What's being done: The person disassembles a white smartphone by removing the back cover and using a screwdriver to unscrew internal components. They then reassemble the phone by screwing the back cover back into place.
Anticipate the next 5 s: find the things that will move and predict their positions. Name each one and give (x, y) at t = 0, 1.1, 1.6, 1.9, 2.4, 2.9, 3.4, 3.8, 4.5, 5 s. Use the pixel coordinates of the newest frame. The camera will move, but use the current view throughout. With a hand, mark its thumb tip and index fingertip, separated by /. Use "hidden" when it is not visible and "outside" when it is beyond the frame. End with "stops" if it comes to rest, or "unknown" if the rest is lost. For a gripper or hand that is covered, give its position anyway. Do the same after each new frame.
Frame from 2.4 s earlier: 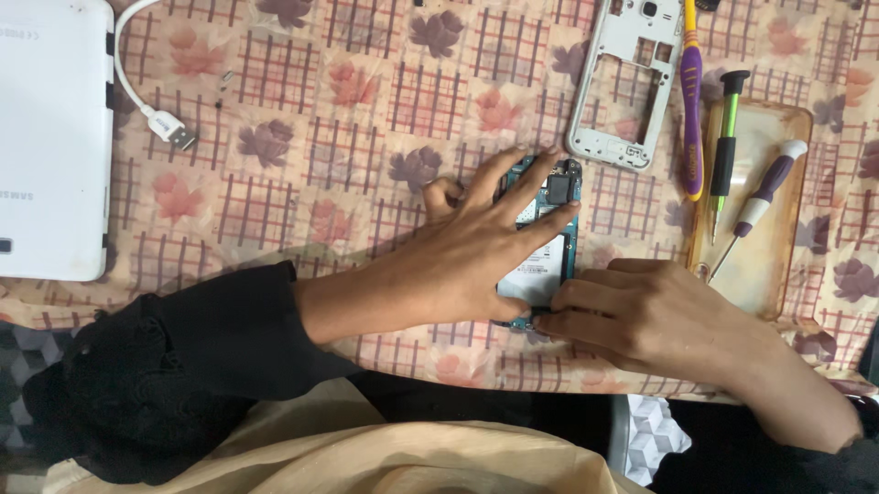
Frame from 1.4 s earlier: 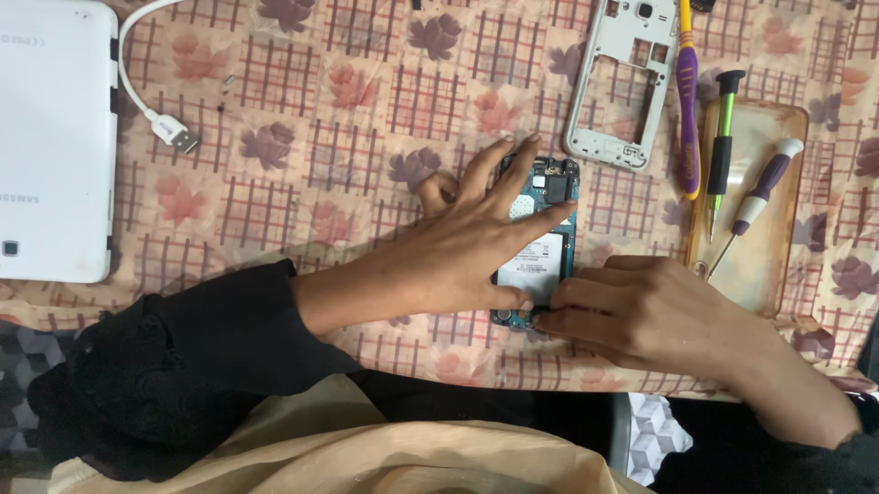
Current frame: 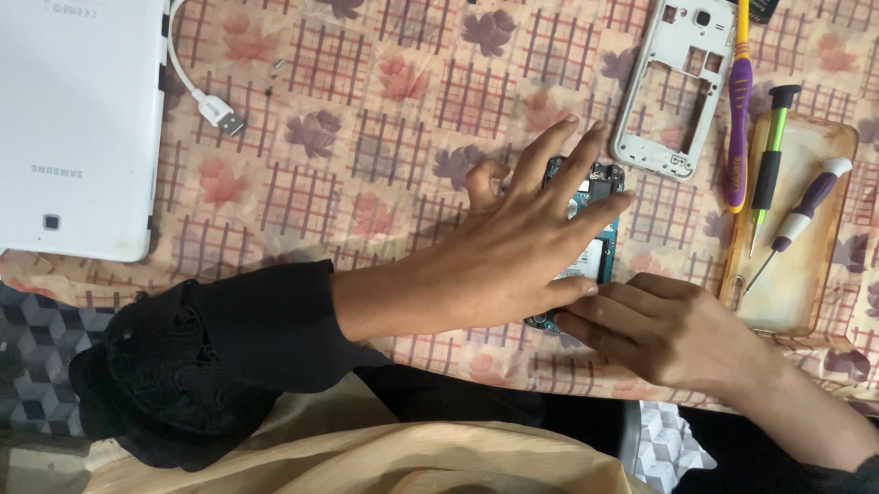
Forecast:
left hand: (578, 292)/(620, 196) (579, 283)/(614, 191) (574, 292)/(613, 197) (574, 293)/(611, 196) (576, 299)/(615, 203) (550, 326)/(602, 228) (546, 321)/(605, 213) (541, 331)/(612, 225) (545, 310)/(612, 191) (566, 280)/(610, 165)
right hand: (588, 353)/(567, 319) (594, 351)/(573, 324) (595, 334)/(574, 324) (597, 345)/(565, 324) (567, 361)/(573, 338) (596, 351)/(587, 332) (583, 355)/(581, 341) (577, 351)/(575, 343) (568, 352)/(575, 350) (608, 322)/(618, 317)

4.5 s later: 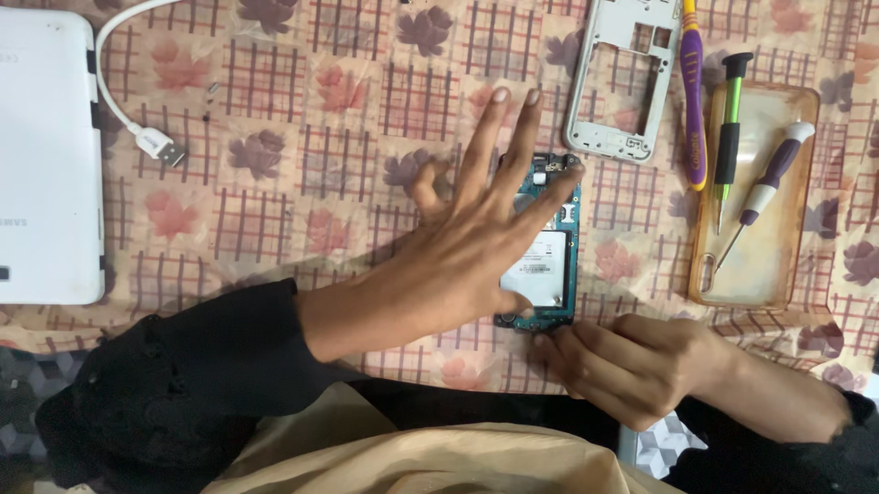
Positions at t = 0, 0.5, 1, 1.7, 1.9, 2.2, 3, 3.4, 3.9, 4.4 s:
opened smartphone with circuit board: (541, 243) (541, 243) (541, 243) (541, 243) (541, 243) (541, 243) (545, 252) (533, 267) (551, 298) (591, 271)
white phone back frame: (624, 66) (624, 66) (624, 66) (650, 93) (641, 158) (562, 237) (550, 241) (540, 254) (555, 285) (593, 260)
left hand: (521, 303)/(575, 176) (537, 272)/(569, 150) (454, 134)/(469, 54) (472, 149)/(485, 67) (526, 171)/(508, 54) (541, 192)/(527, 78) (522, 294)/(570, 162) (546, 250)/(550, 147) (572, 270)/(578, 185) (600, 258)/(606, 189)
right hand: (544, 345)/(551, 342) (584, 311)/(593, 305) (707, 190)/(760, 136) (639, 192)/(636, 153) (611, 309)/(605, 233) (602, 332)/(549, 291) (573, 354)/(534, 313) (572, 358)/(535, 323) (557, 383)/(552, 359) (605, 306)/(603, 273)

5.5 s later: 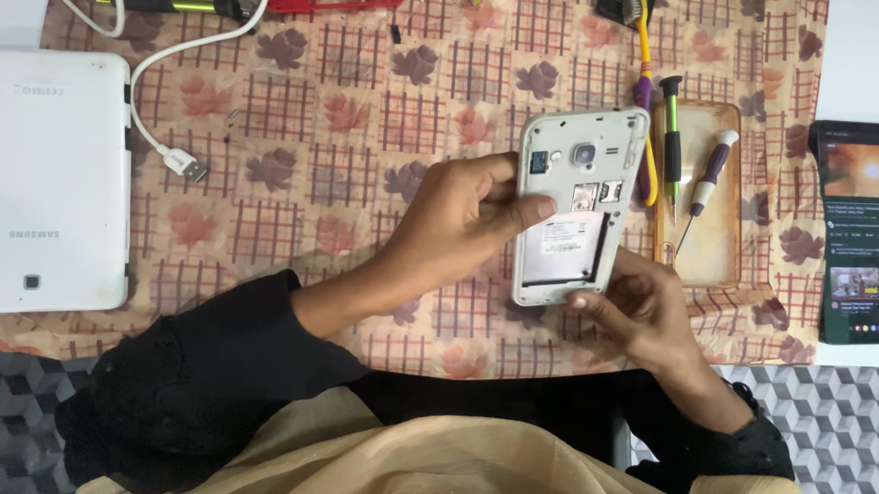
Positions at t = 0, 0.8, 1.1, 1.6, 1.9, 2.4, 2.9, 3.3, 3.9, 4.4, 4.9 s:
opened smartphone with circuit board: (577, 209) (564, 249) (524, 270) stops
white phone back frame: (578, 204) (565, 245) (525, 264) stops
green and black screwdriver: (673, 147) (673, 147) (673, 147) (673, 147) (673, 147) (708, 120) (706, 287) (614, 301) (611, 314) (618, 323) (544, 355)
left hand: (548, 211)/(550, 202) (515, 311)/(509, 294) (437, 168)/(437, 158) (418, 201)/(431, 179) (388, 200)/(426, 185) (411, 195)/(428, 203) (483, 241)/(490, 215) (503, 282)/(516, 242) (503, 284)/(518, 246) (505, 313)/(538, 243) (505, 232)/(510, 187)
right hand: (575, 303)/(569, 276) (563, 289)/(633, 172) (543, 302)/(579, 199) (734, 134)/(730, 116) (683, 158)/(694, 112) (705, 153)/(767, 53) (681, 317)/(684, 283) (590, 334)/(614, 290) (587, 333)/(619, 293) (592, 338)/(614, 299) (632, 395)/(548, 345)

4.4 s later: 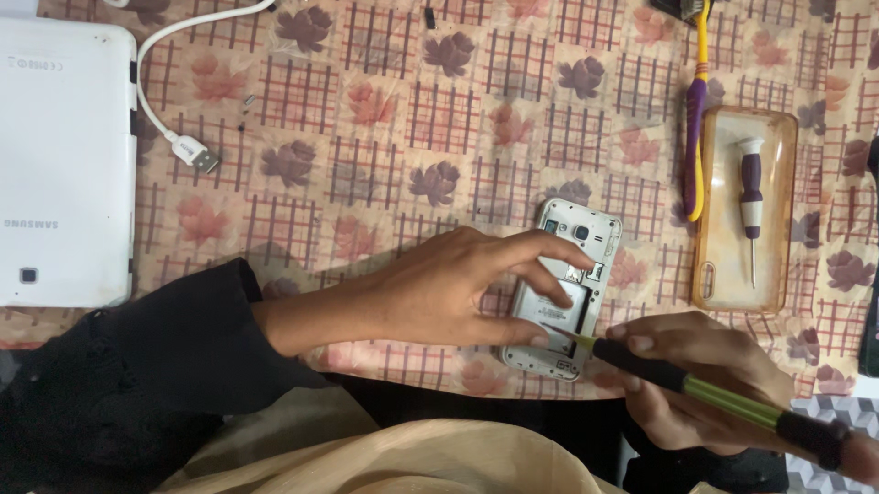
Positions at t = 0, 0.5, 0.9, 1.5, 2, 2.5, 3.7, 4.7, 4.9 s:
green and black screwdriver: (673, 377) (579, 396) (575, 393) (567, 413) (558, 378) (564, 380) (573, 390) (648, 379) (639, 395)
left hand: (534, 338)/(576, 263) (542, 251)/(550, 201) (544, 250)/(553, 198) (461, 175)/(475, 182) (450, 202)/(471, 200) (470, 198)/(485, 181) (459, 196)/(495, 174) (517, 284)/(531, 250) (520, 286)/(531, 245)
right hand: (629, 371)/(660, 335) (675, 446)/(577, 370) (657, 442)/(572, 366) (617, 442)/(558, 386) (554, 420)/(599, 398) (576, 414)/(593, 381) (556, 415)/(625, 397) (661, 360)/(619, 368) (650, 367)/(622, 393)

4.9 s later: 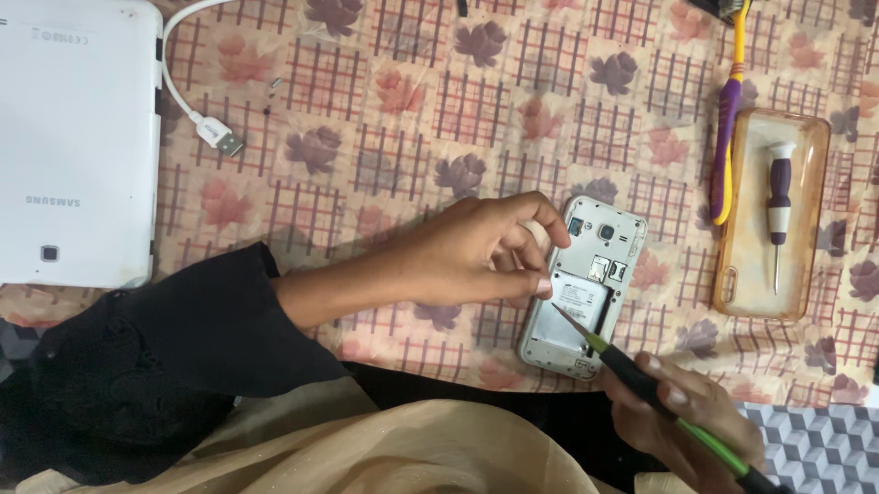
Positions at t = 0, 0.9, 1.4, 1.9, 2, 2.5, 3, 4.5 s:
green and black screwdriver: (659, 403) (642, 409) (677, 400) (748, 348) (736, 348) (713, 338) (680, 382) (666, 386)
left hand: (543, 286)/(556, 245) (544, 292)/(562, 250) (556, 291)/(576, 243) (534, 256)/(556, 245) (531, 252)/(553, 241) (526, 252)/(551, 235) (550, 316)/(570, 296) (537, 336)/(537, 320)
right hand: (668, 373)/(636, 397) (596, 410)/(656, 396) (702, 434)/(695, 382) (719, 330)/outside (706, 334)/outside (690, 325)/(828, 366) (726, 381)/(680, 342) (787, 420)/(651, 371)

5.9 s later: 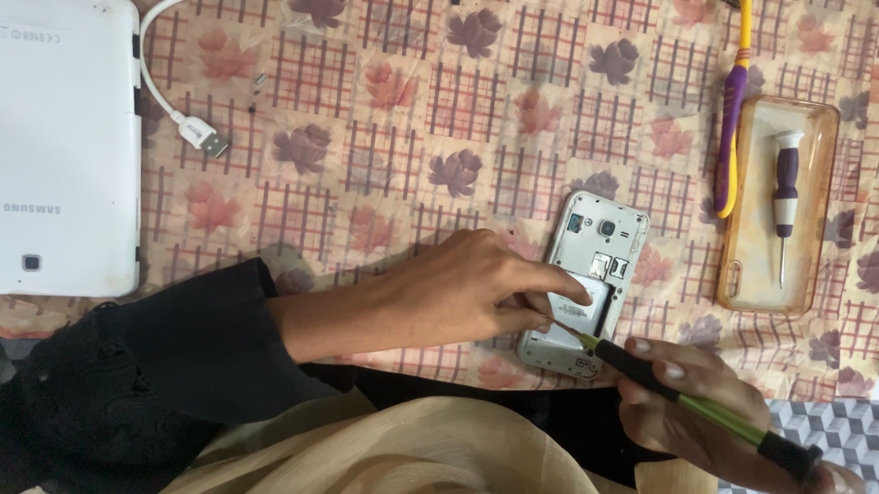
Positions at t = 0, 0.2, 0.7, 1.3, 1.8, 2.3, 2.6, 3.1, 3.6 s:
green and black screwdriver: (668, 391) (667, 392) (658, 388) (662, 391) (638, 404) (639, 437) (628, 427) (627, 411) (635, 423)
left hand: (543, 324)/(578, 299) (539, 319)/(574, 301) (536, 319)/(584, 296) (556, 250)/(564, 240) (518, 227)/(535, 215) (514, 222)/(530, 212) (517, 243)/(522, 209) (495, 245)/(517, 230) (465, 233)/(524, 214)
right hand: (649, 412)/(670, 371) (645, 415)/(667, 375) (745, 445)/(661, 370) (668, 416)/(698, 392) (613, 419)/(664, 397) (664, 455)/(609, 405) (657, 469)/(611, 420) (639, 451)/(609, 403) (702, 460)/(635, 412)

